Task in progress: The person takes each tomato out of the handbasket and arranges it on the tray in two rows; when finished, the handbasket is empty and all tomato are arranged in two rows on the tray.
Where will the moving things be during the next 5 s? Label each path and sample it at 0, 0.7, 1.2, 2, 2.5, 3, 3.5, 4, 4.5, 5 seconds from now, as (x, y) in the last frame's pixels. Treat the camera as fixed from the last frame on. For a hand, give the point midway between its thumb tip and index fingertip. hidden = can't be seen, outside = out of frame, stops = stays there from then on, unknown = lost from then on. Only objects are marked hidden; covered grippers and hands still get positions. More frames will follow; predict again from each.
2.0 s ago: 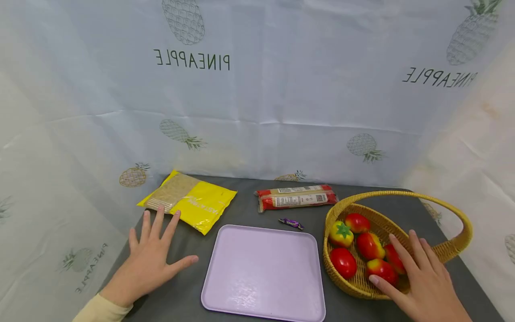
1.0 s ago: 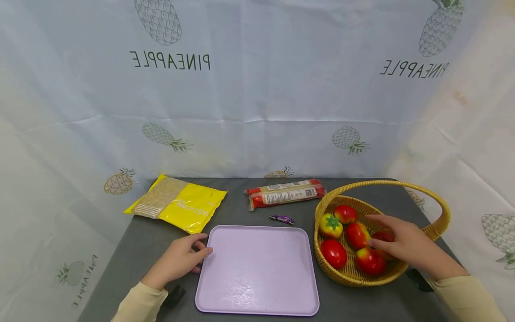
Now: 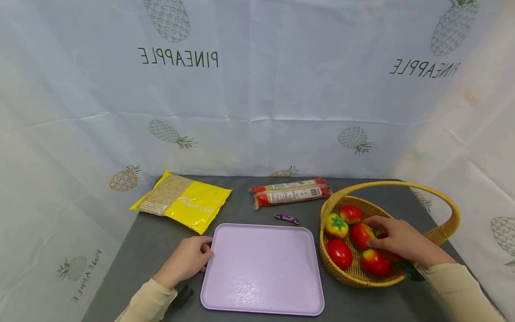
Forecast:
red and yellow tomato: (363, 236) (360, 236) (354, 240) (258, 237) (239, 239) (235, 240) (235, 239) (236, 239) (234, 245) (234, 245)
right hand: (367, 236) (361, 237) (355, 242) (255, 240) (235, 245) (229, 245) (231, 243) (235, 240) (274, 250) (341, 240)

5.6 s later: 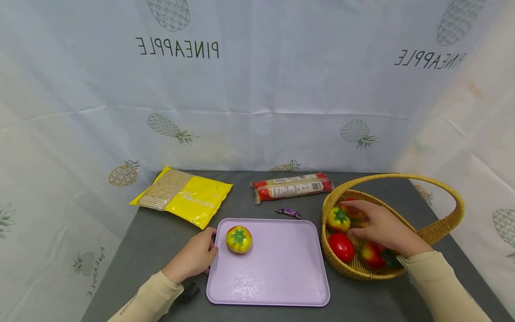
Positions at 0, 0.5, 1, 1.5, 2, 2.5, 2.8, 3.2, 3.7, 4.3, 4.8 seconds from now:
red and yellow tomato: (338, 220) (338, 220) (339, 220) (339, 219) (344, 220) (347, 232) (316, 241) (282, 236) (272, 238) stops
right hand: (346, 221) (341, 222) (338, 222) (338, 224) (341, 223) (347, 237) (316, 245) (280, 239) (269, 242) stops

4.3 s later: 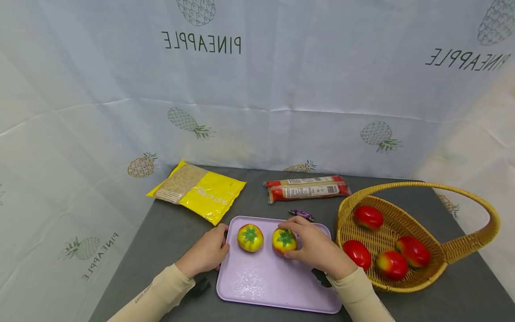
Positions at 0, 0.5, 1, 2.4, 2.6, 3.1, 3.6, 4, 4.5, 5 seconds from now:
red and yellow tomato: (413, 251) (413, 251) (413, 251) (413, 251) (412, 246) (411, 247) (410, 246) (409, 247) (410, 242) (375, 237)
right hand: (280, 245) (279, 245) (280, 242) (405, 252) (407, 251) (405, 252) (406, 251) (404, 250) (405, 244) (378, 242)

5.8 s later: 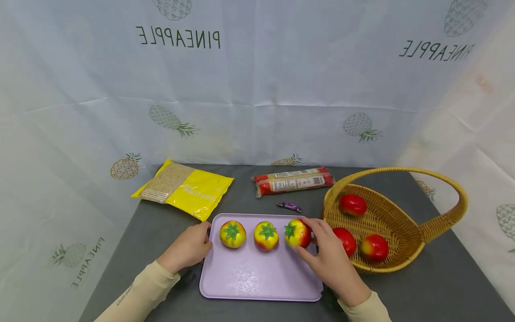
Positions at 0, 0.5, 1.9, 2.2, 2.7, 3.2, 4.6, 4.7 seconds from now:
red and yellow tomato: (374, 248) (374, 248) (374, 248) (374, 248) (374, 247) (375, 244) (256, 253) (249, 260)
right hand: (298, 238) (294, 236) (360, 247) (374, 242) (374, 246) (376, 244) (250, 260) (242, 265)

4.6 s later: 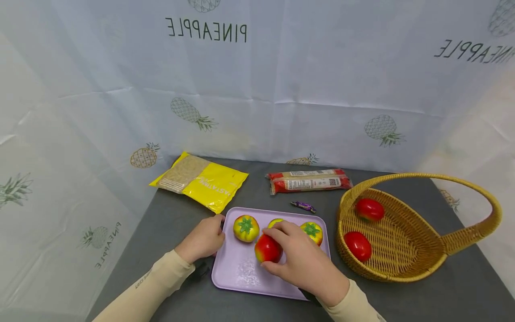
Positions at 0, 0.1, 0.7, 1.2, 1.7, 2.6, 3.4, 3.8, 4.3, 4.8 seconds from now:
red and yellow tomato: (269, 249) (261, 255) (241, 268) (235, 267) stops
right hand: (263, 255) (254, 259) (233, 272) (228, 271) (232, 268) (363, 225) (376, 207) (374, 207) (374, 209) (375, 211)

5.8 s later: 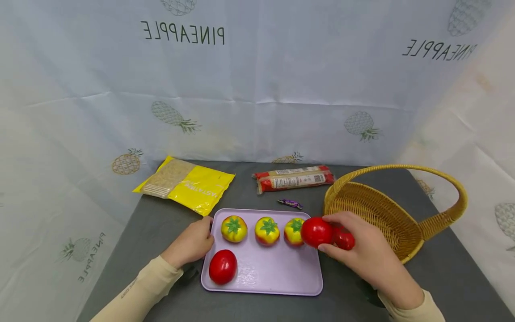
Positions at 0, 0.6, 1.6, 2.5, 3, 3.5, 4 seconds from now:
red and yellow tomato: (317, 233) (273, 263) (265, 268) stops
right hand: (323, 238) (272, 270) (265, 275) (301, 255) (349, 237) (346, 239) (345, 240)

